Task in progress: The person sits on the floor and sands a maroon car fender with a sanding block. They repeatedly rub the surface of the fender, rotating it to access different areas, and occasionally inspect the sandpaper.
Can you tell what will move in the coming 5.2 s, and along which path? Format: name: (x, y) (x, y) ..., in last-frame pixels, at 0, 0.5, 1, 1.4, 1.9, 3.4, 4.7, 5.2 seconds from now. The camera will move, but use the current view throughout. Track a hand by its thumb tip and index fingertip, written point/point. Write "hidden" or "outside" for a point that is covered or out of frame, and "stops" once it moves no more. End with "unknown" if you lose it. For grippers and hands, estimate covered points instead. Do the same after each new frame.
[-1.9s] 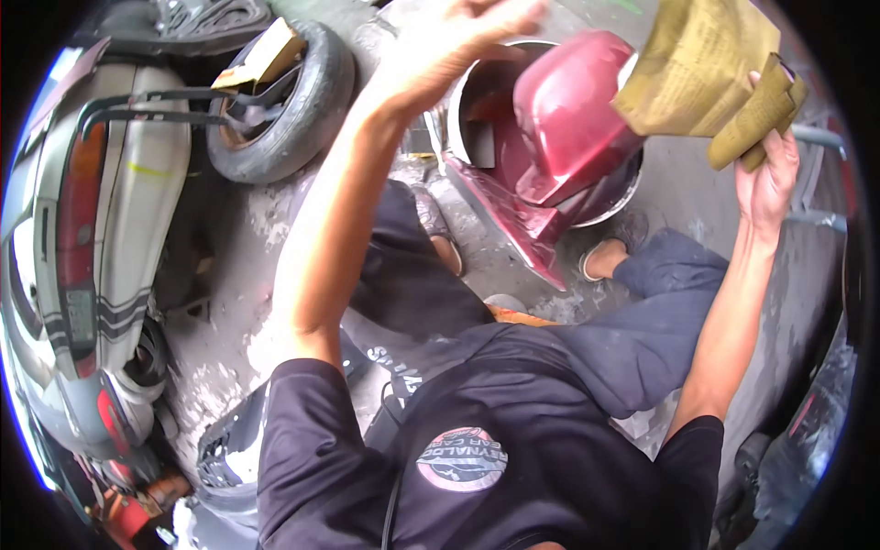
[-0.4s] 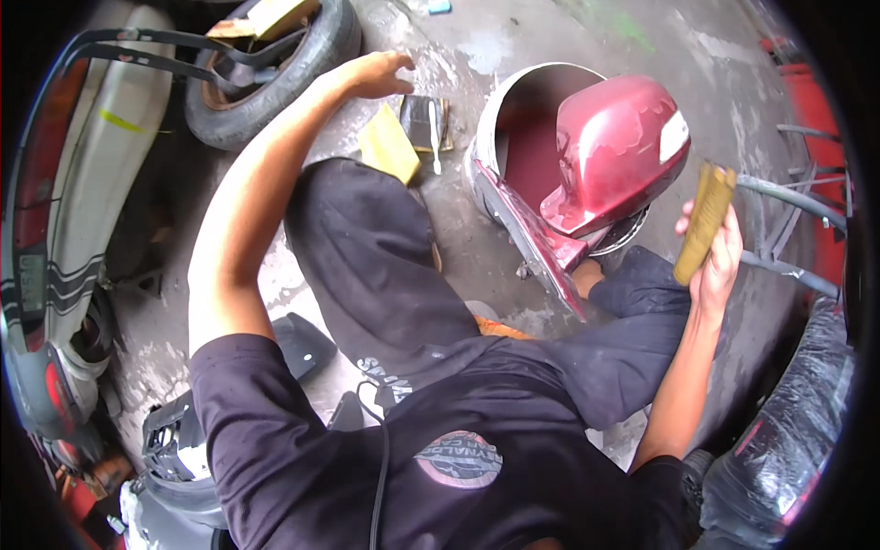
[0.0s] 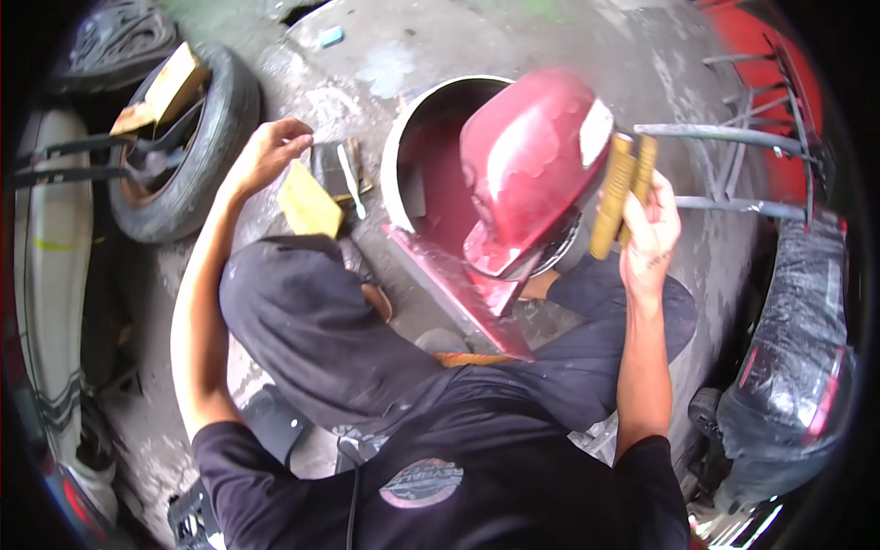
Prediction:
curled yellow-backed sandpaper piece: (615, 195) (571, 144) (578, 151) (571, 145) (435, 94) (330, 216) stops
worn yellow-backed sandpaper piece: (642, 179) (608, 133) (623, 153) (615, 137) (656, 144) (578, 148) (579, 174) (584, 187)
left hand: (311, 140)/(311, 137) (622, 163)/(595, 102) (578, 140)/(571, 106) (582, 135)/(571, 109) (388, 30)/(389, 36) (574, 142)/(552, 70) (560, 161)/(554, 78) (569, 175)/(557, 160)
right hand: (625, 195)/(634, 165) (600, 154)/(609, 134) (618, 163)/(605, 140) (597, 159)/(628, 123) (674, 156)/(658, 133) (599, 175)/(596, 152) (592, 179)/(588, 141) (615, 177)/(607, 148)

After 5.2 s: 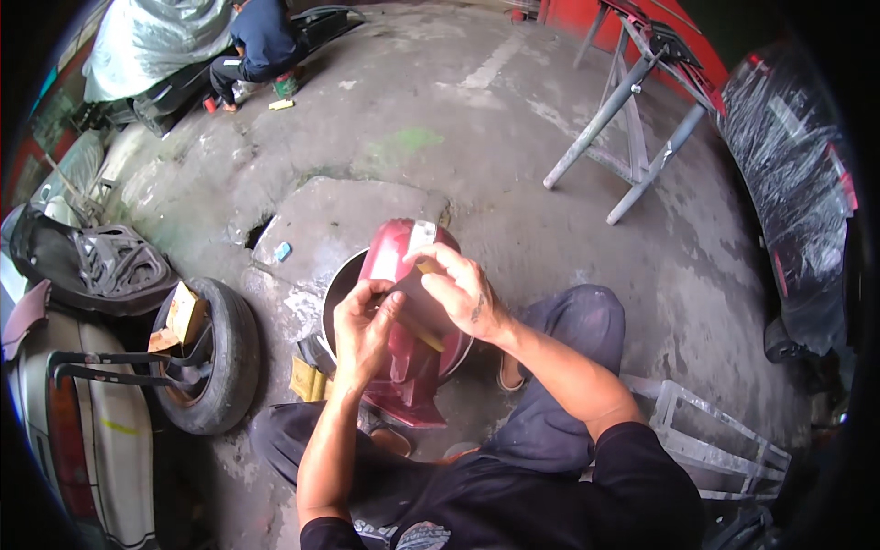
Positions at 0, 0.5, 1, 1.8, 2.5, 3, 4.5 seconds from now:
worn yellow-backed sandpaper piece: (417, 296) (429, 310) (429, 313) (398, 280) (414, 272) (414, 271) (413, 293)
left hand: (401, 296)/(395, 289) (407, 297)/(402, 287) (415, 300)/(412, 290) (392, 284)/(380, 272) (395, 282)/(390, 274) (398, 285)/(392, 281) (399, 281)/(393, 273)
right hand: (427, 276)/(413, 262) (418, 279)/(415, 277) (417, 291)/(419, 287) (417, 282)/(418, 264) (430, 258)/(427, 251) (429, 253)/(423, 245) (407, 279)/(408, 269)

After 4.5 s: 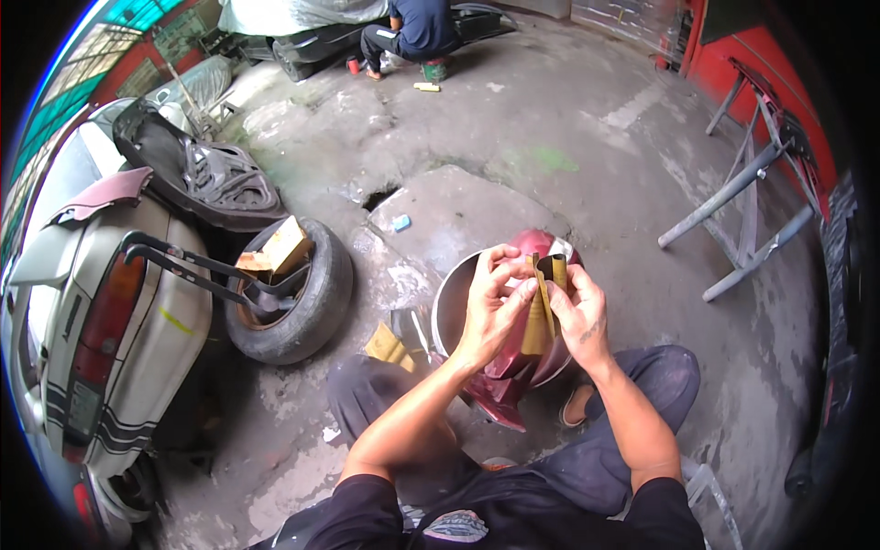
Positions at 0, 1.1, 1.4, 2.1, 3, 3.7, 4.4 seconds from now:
worn yellow-backed sandpaper piece: (543, 300) (545, 274) (543, 275) (561, 292) (553, 306) (557, 298) (548, 302)
left hand: (535, 284)/(532, 275) (523, 299)/(525, 287) (535, 308)/(534, 296) (538, 309)/(538, 302) (531, 288)/(539, 276) (531, 291)/(538, 276) (534, 297)/(531, 284)
right hand: (544, 285)/(544, 277) (576, 285)/(555, 257) (574, 283)/(561, 242) (580, 280)/(568, 256) (559, 297)/(555, 270) (566, 288)/(565, 273) (565, 298)/(561, 266)

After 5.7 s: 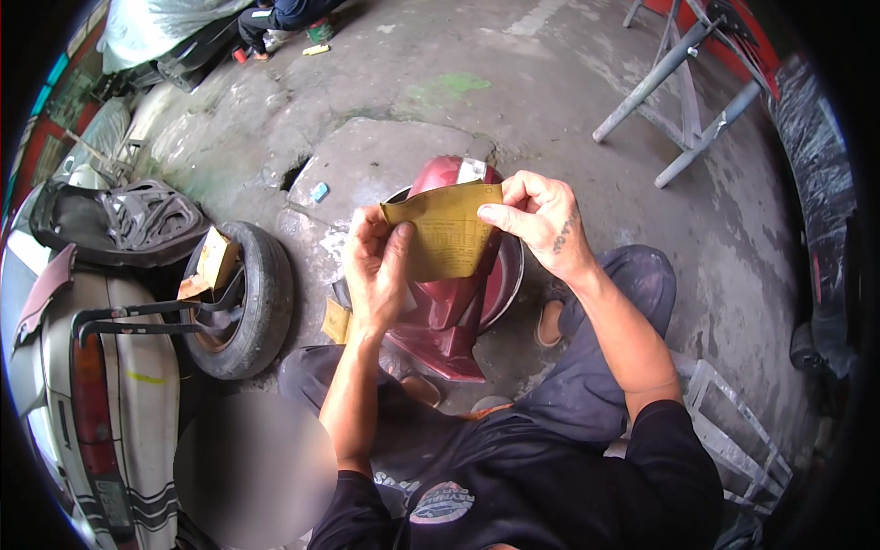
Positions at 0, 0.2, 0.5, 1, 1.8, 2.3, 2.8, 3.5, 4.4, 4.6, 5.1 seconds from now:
worn yellow-backed sandpaper piece: (445, 231) (449, 230) (447, 234) (444, 245) (462, 250) (472, 248) (475, 245) (453, 251) (465, 274) (451, 248) (472, 260)
left hand: (406, 225)/(401, 214) (408, 229)/(404, 212) (412, 230)/(397, 198) (414, 226)/(394, 197) (440, 249)/(438, 219) (438, 242)/(432, 234) (435, 243)/(429, 214) (421, 232)/(426, 221) (462, 262)/(464, 251) (438, 239)/(438, 230) (442, 239)/(434, 213)
right hand: (485, 213)/(501, 215) (486, 211)/(499, 211) (487, 213)/(500, 211) (480, 227)/(496, 225) (485, 226)/(493, 219) (487, 220)/(503, 216) (484, 217)/(495, 212) (477, 249)/(476, 232) (475, 251)/(466, 229) (476, 237)/(469, 206) (483, 223)/(474, 209)

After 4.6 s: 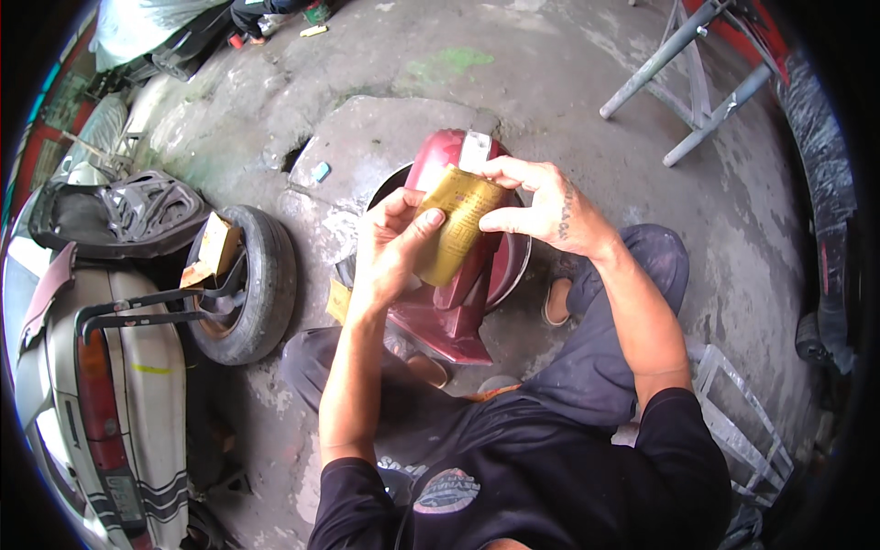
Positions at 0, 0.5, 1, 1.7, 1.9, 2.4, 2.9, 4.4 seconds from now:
worn yellow-backed sandpaper piece: (455, 224) (477, 236) (477, 236) (473, 244) (474, 249) (469, 254) (464, 256) (449, 253)
left hand: (441, 215)/(442, 205) (446, 214)/(437, 187) (446, 218)/(436, 178) (449, 223)/(440, 208) (447, 221)/(438, 215) (447, 218)/(438, 217) (446, 212)/(435, 214) (425, 205)/(417, 204)
right hand: (482, 212)/(474, 180) (489, 198)/(479, 183) (488, 198)/(472, 180) (488, 205)/(477, 192) (487, 205)/(482, 199) (485, 208)/(485, 206) (485, 212)/(482, 209) (474, 219)/(470, 208)

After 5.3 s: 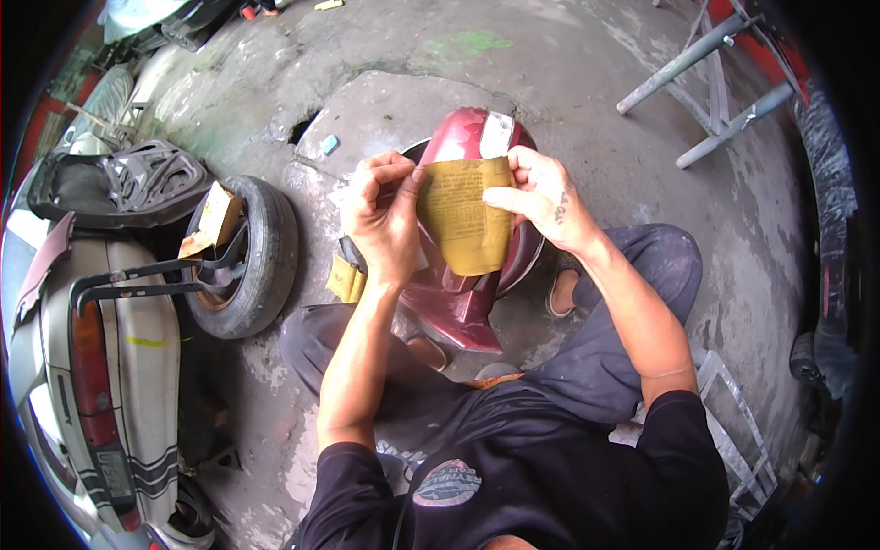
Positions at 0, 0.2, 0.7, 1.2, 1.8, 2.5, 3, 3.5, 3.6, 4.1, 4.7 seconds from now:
worn yellow-backed sandpaper piece: (466, 214) (484, 213) (497, 187) (489, 174) (489, 178) (483, 156) (485, 155) (489, 166) (487, 172) (470, 154) (292, 194)
left hand: (422, 173)/(412, 171) (426, 169)/(414, 150) (464, 193)/(454, 177) (454, 190)/(442, 171) (450, 185)/(440, 174) (442, 190)/(438, 154) (453, 183)/(455, 179) (455, 176)/(428, 146) (454, 175)/(439, 152) (381, 158)/(426, 135) (264, 197)/(262, 187)
right hand: (491, 196)/(484, 174) (503, 182)/(501, 165) (525, 156)/(529, 144) (521, 171)/(506, 157) (522, 173)/(506, 162) (513, 182)/(496, 174) (515, 168)/(501, 153) (508, 172)/(500, 155) (510, 172)/(500, 158) (493, 164)/(484, 143) (399, 217)/(384, 191)

